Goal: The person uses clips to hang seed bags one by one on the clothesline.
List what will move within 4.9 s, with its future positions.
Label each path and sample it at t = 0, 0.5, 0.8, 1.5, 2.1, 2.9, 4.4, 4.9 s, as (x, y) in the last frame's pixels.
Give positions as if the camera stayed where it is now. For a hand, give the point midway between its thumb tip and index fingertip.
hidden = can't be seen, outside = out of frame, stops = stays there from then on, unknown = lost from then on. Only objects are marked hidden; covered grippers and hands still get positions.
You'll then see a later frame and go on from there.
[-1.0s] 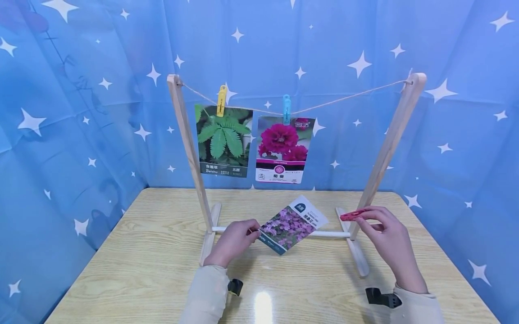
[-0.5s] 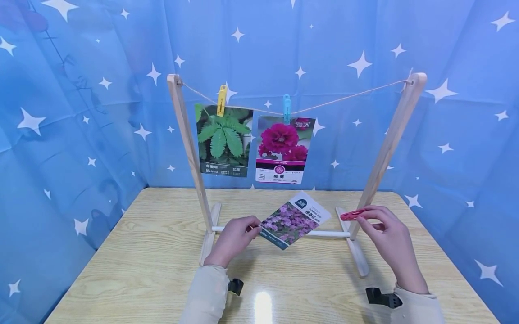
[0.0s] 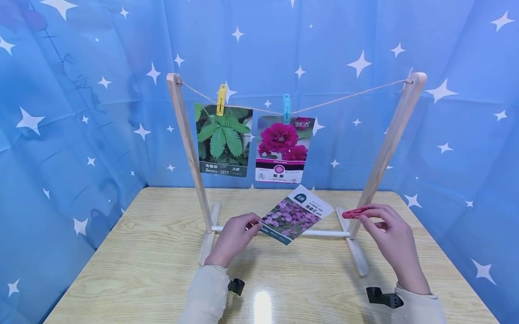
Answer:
purple flower seed bag: (296, 215) (301, 213) (304, 212) (313, 201) (314, 192) (328, 181) (339, 161) (340, 156)
red clothespin: (356, 212) (358, 208) (360, 207) (368, 203) (368, 201) (386, 184) (375, 151) (369, 131)
left hand: (268, 225) (274, 225) (277, 226) (288, 222) (290, 215) (304, 205) (320, 189) (321, 186)
right hand: (368, 217) (371, 214) (374, 211) (379, 210) (382, 207) (400, 190) (389, 160) (383, 133)

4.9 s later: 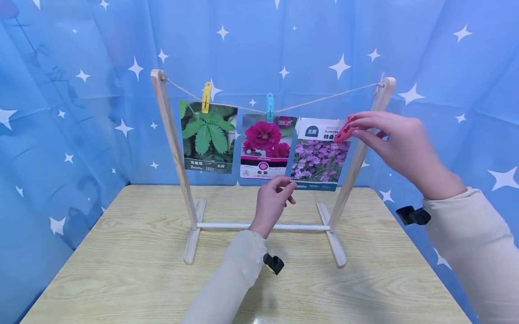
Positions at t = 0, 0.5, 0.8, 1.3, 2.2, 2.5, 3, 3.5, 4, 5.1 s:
purple flower seed bag: (320, 154) (322, 152) (322, 150) (318, 149) (320, 148) (319, 148) (320, 148) (324, 147) (321, 150) (318, 144)
red clothespin: (345, 131) (346, 111) (346, 102) (348, 84) (343, 84) (339, 85) (336, 94) (332, 100) stops
left hand: (303, 182) (305, 181) (304, 179) (303, 178) (304, 176) (303, 175) (304, 174) (306, 173) (304, 174) (293, 176)
right hand: (357, 133) (360, 109) (358, 102) (362, 82) (357, 77) (351, 76) (349, 83) (343, 91) (339, 92) (341, 102)

